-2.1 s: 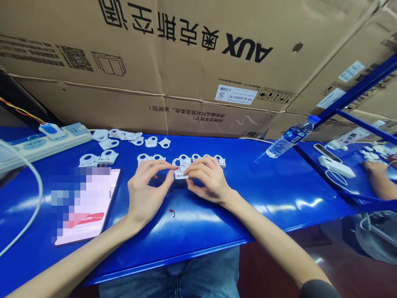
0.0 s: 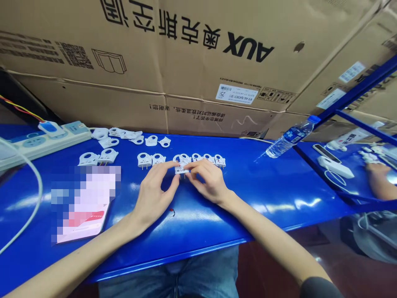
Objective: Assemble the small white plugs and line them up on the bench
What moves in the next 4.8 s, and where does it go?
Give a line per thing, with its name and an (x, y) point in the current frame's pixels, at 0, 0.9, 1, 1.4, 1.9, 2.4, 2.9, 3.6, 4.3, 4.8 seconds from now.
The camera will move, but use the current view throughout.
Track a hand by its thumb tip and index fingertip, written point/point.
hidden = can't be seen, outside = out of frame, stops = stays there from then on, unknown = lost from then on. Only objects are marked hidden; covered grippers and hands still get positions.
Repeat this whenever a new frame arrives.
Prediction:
white plug with ring top: (180, 167) (175, 169) (174, 169) (174, 167) (172, 162) stops
white plug with ring top: (158, 159) (158, 159) (158, 159) (158, 159) (158, 159) (158, 159) (158, 159) (158, 159) (157, 165) (171, 159)
left hand: (178, 174)/(180, 166) (172, 174)/(173, 171) (171, 175)/(172, 172) (172, 176)/(176, 173) (173, 176)/(175, 166) (175, 177)/(175, 163) (176, 178)/(176, 164) (176, 174)/(169, 154) (155, 169)/(158, 165) (165, 171)/(171, 166)
right hand: (188, 174)/(188, 180) (188, 175)/(183, 177) (188, 173)/(183, 173) (190, 170)/(184, 163) (189, 172)/(183, 164) (188, 171)/(184, 166) (188, 167)/(184, 160) (188, 164)/(185, 156) (176, 189)/(170, 185) (175, 194)/(171, 193)

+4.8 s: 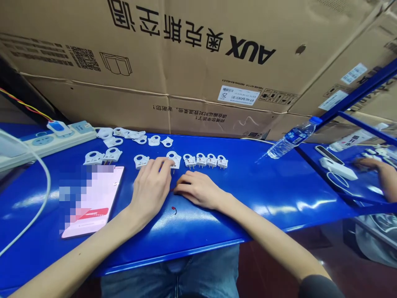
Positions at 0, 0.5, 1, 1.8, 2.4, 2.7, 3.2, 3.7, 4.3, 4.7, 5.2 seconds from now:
white plug with ring top: (174, 158) (176, 159) (176, 159) (195, 188) (197, 185) (190, 173) (189, 174) (190, 176) (189, 178) (190, 169) (188, 167)
short red and black wire: (176, 190) (179, 191) hidden hidden (196, 161) (196, 161) (189, 168) hidden hidden hidden hidden
left hand: (168, 169)/(174, 165) (172, 169)/(174, 164) (173, 168)/(175, 164) (181, 177)/(183, 179) (194, 189)/(195, 185) (187, 173)/(187, 179) (188, 172)/(187, 176) (190, 173)/(189, 177) (189, 173)/(189, 177) (186, 170)/(186, 173) (184, 170)/(182, 169)
right hand: (178, 192)/(174, 192) (182, 189)/(180, 190) (186, 181)/(186, 184) (192, 168)/(190, 168) (199, 160)/(196, 160) (200, 158)/(200, 157) (191, 167)/(191, 165) (192, 167)/(191, 166) (189, 170)/(188, 169) (189, 171)/(190, 158) (188, 176)/(187, 154)

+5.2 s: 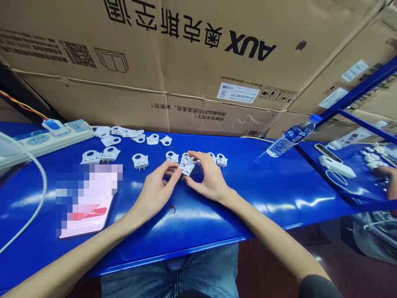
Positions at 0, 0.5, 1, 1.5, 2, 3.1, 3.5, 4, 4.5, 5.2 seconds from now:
white plug with ring top: (187, 166) (181, 166) (158, 159) stops
white plug with ring top: (140, 161) (140, 161) (140, 161) (140, 161) (140, 161) (140, 161) (151, 162) (165, 163) (177, 164) (184, 175)
short red and black wire: (174, 209) (174, 209) (174, 209) (174, 209) (174, 209) (174, 209) (174, 209) (174, 209) (180, 194) (188, 177)
left hand: (183, 169)/(181, 168) (178, 173)/(179, 169) (159, 161)/(156, 161) (161, 163)/(158, 162) (172, 167)/(173, 162) (171, 167)/(174, 162) (148, 161)/(147, 158) (144, 161)/(148, 153) (172, 171)/(178, 168) (184, 181)/(187, 179)
right hand: (187, 175)/(186, 153) (185, 176)/(185, 151) (219, 156)/(216, 151) (214, 162)/(213, 160) (214, 162)/(211, 160) (201, 167)/(197, 160) (191, 176)/(185, 166) (187, 180)/(180, 177) (176, 209)/(175, 205) (194, 182)/(196, 183)

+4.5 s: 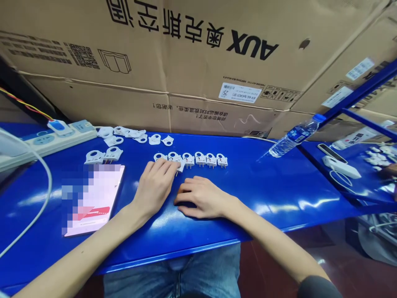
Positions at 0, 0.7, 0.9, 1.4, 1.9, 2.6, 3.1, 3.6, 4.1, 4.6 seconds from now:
white plug with ring top: (179, 164) (185, 175) stops
short red and black wire: (181, 194) (189, 177) (191, 172) (188, 173) (188, 172) (188, 173) (187, 172) hidden hidden hidden
left hand: (173, 170)/(179, 168) (185, 181)/(189, 179) (185, 179)/(187, 176) (189, 181)/(186, 176) (187, 179)/(187, 172) (184, 178)/(188, 175) (182, 176)/(186, 173) (181, 175)/(182, 176) stops
right hand: (178, 208)/(176, 205) (195, 182)/(197, 183) (195, 172)/(194, 174) (191, 173)/(189, 173) (192, 171)/(189, 172) (189, 173)/(189, 174) (193, 171)/(191, 170) (189, 180)/(188, 176) (187, 183)/(188, 176) (187, 185)/(188, 180)

